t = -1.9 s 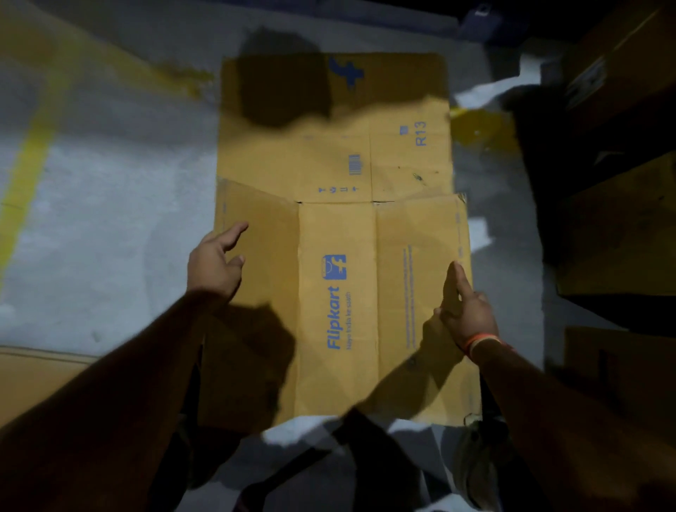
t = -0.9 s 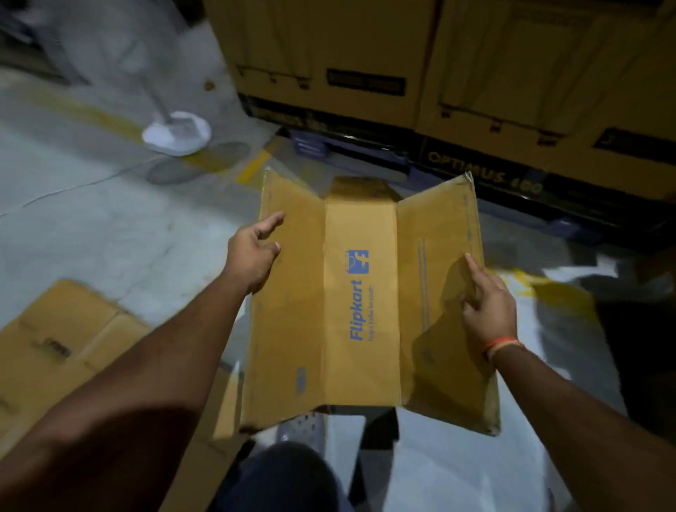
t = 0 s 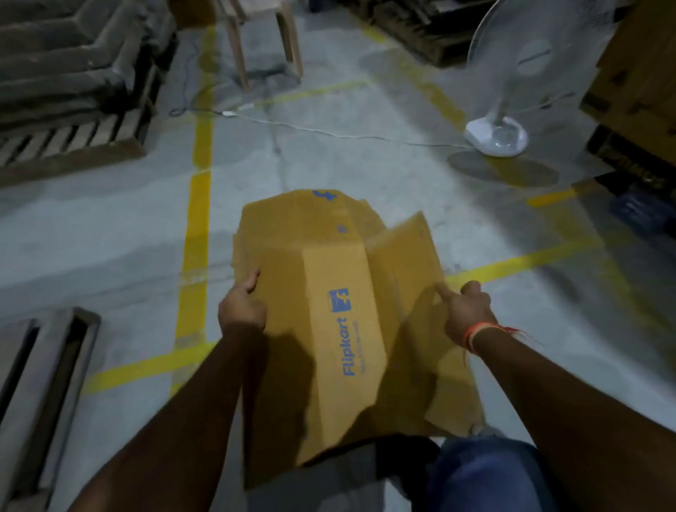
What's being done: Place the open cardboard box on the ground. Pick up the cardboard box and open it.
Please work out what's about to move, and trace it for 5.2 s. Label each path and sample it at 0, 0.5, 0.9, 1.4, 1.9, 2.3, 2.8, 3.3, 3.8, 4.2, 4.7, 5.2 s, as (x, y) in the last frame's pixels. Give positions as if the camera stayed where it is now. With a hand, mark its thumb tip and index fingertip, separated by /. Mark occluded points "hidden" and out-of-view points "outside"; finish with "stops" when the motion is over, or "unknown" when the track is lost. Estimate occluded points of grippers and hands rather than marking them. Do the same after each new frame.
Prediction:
flattened Flipkart cardboard box: (338, 317) (374, 303) stops
left hand: (261, 307)/(258, 276) (342, 325)/(342, 309) (564, 345)/(573, 323) unknown
right hand: (455, 316)/(439, 280) (452, 341)/(456, 304) outside unknown

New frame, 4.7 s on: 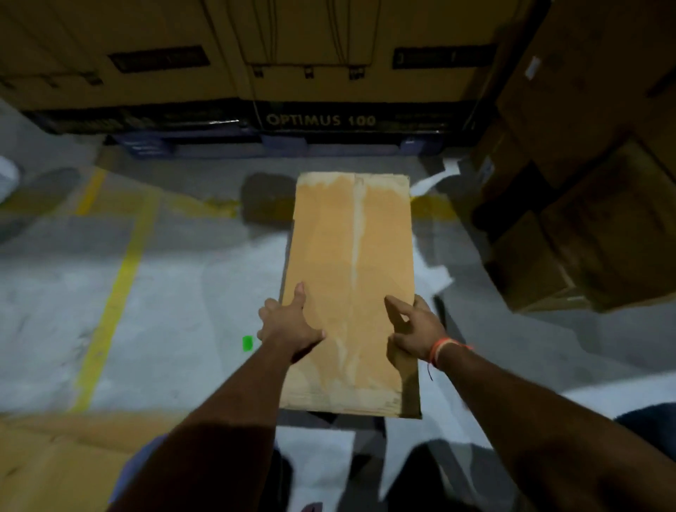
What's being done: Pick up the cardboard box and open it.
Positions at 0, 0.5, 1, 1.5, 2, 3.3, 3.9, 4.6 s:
Crompton ceiling fan cardboard box: (351, 290) (378, 296) (388, 340) (380, 309) (373, 288) (384, 287) (390, 274) (439, 270)
left hand: (327, 331)/(298, 280) (351, 357)/(325, 310) (351, 414)/(333, 357) (349, 358)/(318, 313) (353, 339)/(329, 294) (365, 312)/(324, 265) (439, 311)/(435, 271) (390, 314)/(372, 280)
right hand: (394, 336)/(389, 295) (439, 375)/(437, 330) (445, 413)/(446, 353) (448, 383)/(455, 334) (408, 351)/(428, 299) (399, 326)/(426, 285) (438, 298)/(450, 261) (459, 338)/(465, 300)

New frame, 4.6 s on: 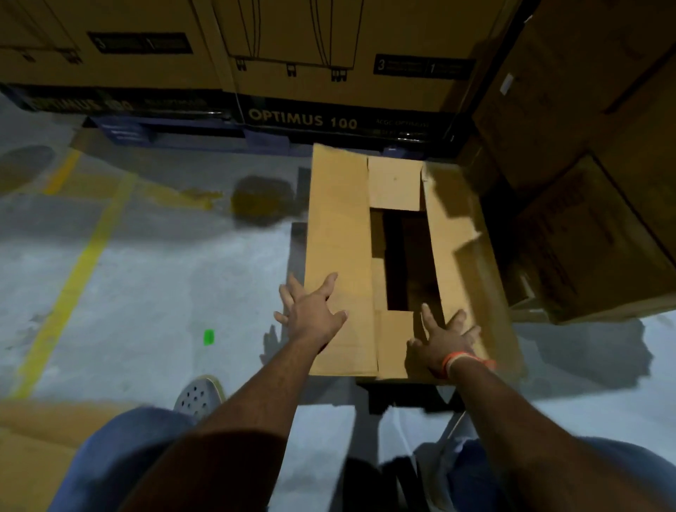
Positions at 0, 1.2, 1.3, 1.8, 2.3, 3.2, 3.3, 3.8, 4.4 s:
Crompton ceiling fan cardboard box: (399, 269) (322, 270) (324, 270) (329, 265) (328, 275) (330, 282) (328, 280) (328, 293) (320, 256)
left hand: (346, 311)/(332, 275) (274, 335)/(264, 293) (288, 332)/(271, 294) (305, 316)/(284, 301) (309, 312)/(295, 327) (315, 391)/(330, 374) (307, 395)/(325, 391) (299, 273)/(307, 277) (289, 170)/(281, 173)
right hand: (415, 338)/(424, 301) (438, 331)/(416, 285) (426, 337)/(405, 290) (372, 321)/(391, 288) (377, 304)/(387, 311) (366, 385)/(357, 359) (359, 391)/(358, 382) (401, 273)/(372, 271) (396, 166)/(381, 166)

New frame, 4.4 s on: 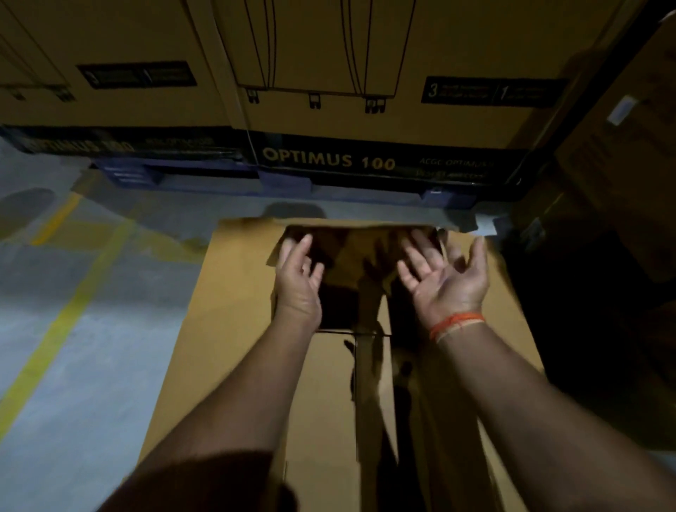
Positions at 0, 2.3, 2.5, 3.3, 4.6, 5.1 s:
Crompton ceiling fan cardboard box: (349, 369) (393, 455) (398, 404) (373, 414) outside outside
left hand: (306, 238)/(296, 237) (187, 397)/(213, 299) (183, 393)/(212, 290) (233, 362)/(226, 281) outside outside
right hand: (469, 235)/(440, 230) outside/(345, 471) (361, 395)/(355, 326) (431, 489)/(406, 404) outside unknown

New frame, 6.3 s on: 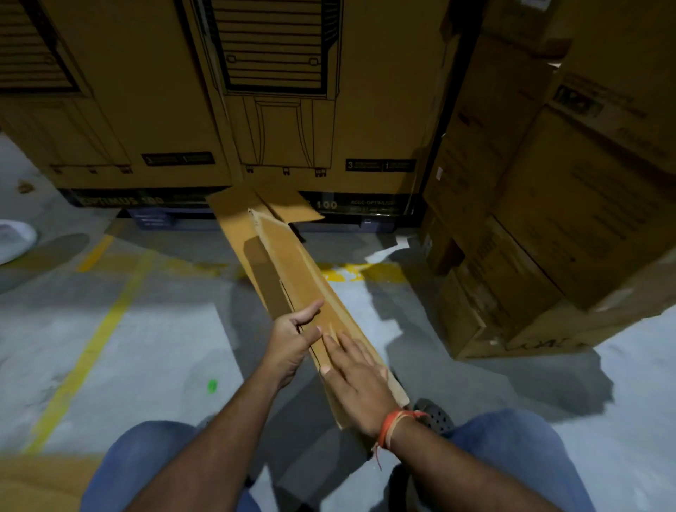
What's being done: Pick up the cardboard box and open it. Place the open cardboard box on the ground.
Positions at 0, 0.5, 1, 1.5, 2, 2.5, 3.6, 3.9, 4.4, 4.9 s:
Crompton ceiling fan cardboard box: (306, 301) (302, 345) (304, 350) (303, 355) (302, 353) (302, 351) outside outside (64, 464) (64, 464)
left hand: (319, 333)/(321, 304) (226, 372)/(227, 363) (278, 375)/(273, 344) (282, 389)/(278, 355) (239, 357)/(230, 337) (232, 345)/(239, 331) outside outside outside (145, 333)/(157, 313)
right hand: (323, 364)/(324, 330) (331, 381)/(337, 356) (346, 366)/(353, 341) (350, 382)/(349, 354) (366, 361)/(380, 336) (346, 336)/(351, 331) (18, 376)/(26, 365) outside (44, 431)/(59, 389) (248, 310)/(254, 290)

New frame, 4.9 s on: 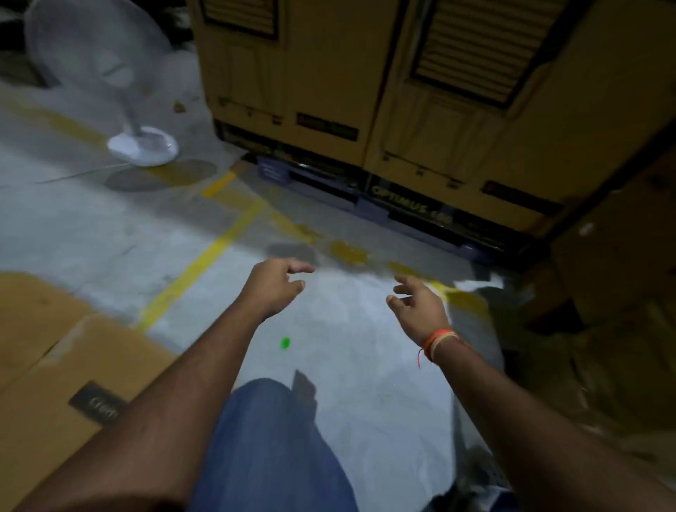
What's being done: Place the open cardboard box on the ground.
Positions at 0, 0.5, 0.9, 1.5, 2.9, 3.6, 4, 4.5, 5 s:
plain cardboard box with clear tape: hidden outside outside outside outside outside outside (673, 55) (464, 291)
left hand: (300, 282)/(313, 268) (506, 303)/(513, 288) (506, 311)/(511, 301) (659, 177)/(657, 181) outside outside outside outside (476, 260)/(445, 199)
right hand: (389, 297)/(395, 280) (567, 339)/(570, 322) (532, 331)/(535, 324) outside outside outside unknown

